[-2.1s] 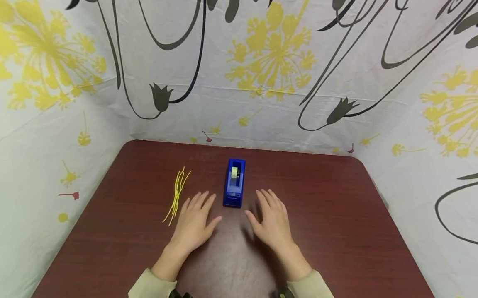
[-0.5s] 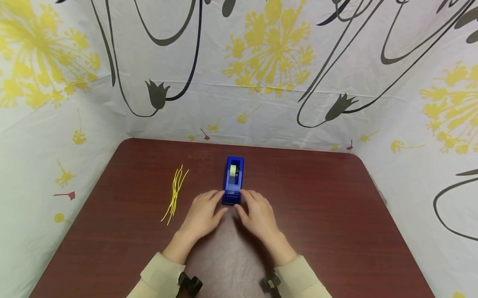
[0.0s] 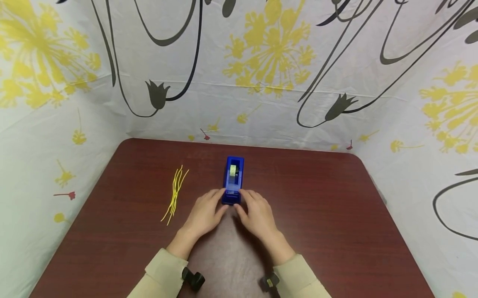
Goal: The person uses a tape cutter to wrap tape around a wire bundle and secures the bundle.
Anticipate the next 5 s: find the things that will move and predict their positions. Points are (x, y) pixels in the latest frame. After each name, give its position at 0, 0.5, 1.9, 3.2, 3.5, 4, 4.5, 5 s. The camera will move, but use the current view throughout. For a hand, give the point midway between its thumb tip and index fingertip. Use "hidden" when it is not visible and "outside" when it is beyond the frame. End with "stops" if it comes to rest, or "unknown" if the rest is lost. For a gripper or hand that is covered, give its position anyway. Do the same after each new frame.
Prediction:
right hand: (241, 197) (241, 197) (241, 194) (236, 189) (238, 184) (238, 190) (239, 195) (238, 199)

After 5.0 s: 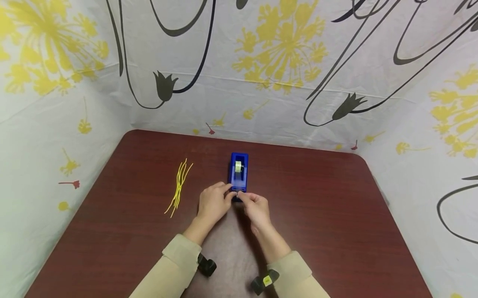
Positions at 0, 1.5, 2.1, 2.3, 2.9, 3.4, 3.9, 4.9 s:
strip of clear tape: (238, 185) (239, 192) (238, 194) (238, 195) (238, 197) stops
right hand: (242, 195) (242, 205) (242, 207) (242, 209) (241, 212) (242, 214) (241, 215) (241, 219)

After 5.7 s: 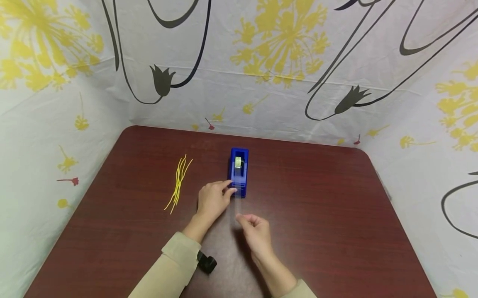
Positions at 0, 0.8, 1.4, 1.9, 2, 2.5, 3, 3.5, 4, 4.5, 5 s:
left hand: (238, 185) (238, 185) (238, 184) (238, 184) (238, 184) (238, 184) (214, 182) (199, 182) (187, 182) (182, 188) (178, 188)

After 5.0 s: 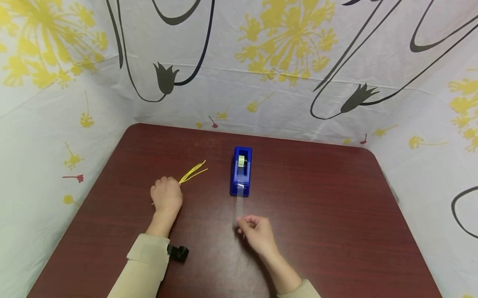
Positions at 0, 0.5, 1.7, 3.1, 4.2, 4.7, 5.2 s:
bundle of yellow wires: (180, 182) (179, 183) (177, 183) (196, 200) (228, 204) (233, 207) (234, 206)
left hand: (181, 186) (179, 187) (181, 185) (200, 204) (229, 206) (234, 208) (234, 209)

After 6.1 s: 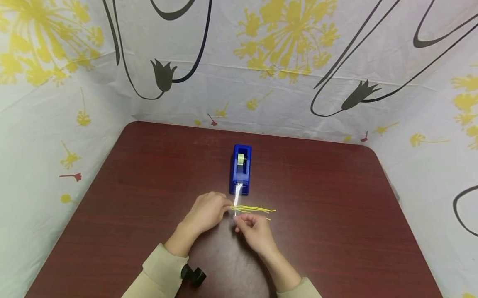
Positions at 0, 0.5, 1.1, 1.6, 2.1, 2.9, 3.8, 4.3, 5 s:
right hand: (238, 221) (238, 222) (239, 221) (239, 222) (239, 222) (235, 227) (244, 208) stops

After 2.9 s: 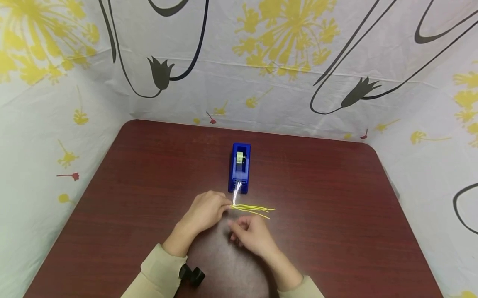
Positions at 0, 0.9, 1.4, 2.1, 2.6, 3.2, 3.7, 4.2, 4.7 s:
right hand: (234, 226) (243, 207) (241, 207) (240, 208) (241, 207) (241, 206) (240, 205) (241, 205) (246, 209)

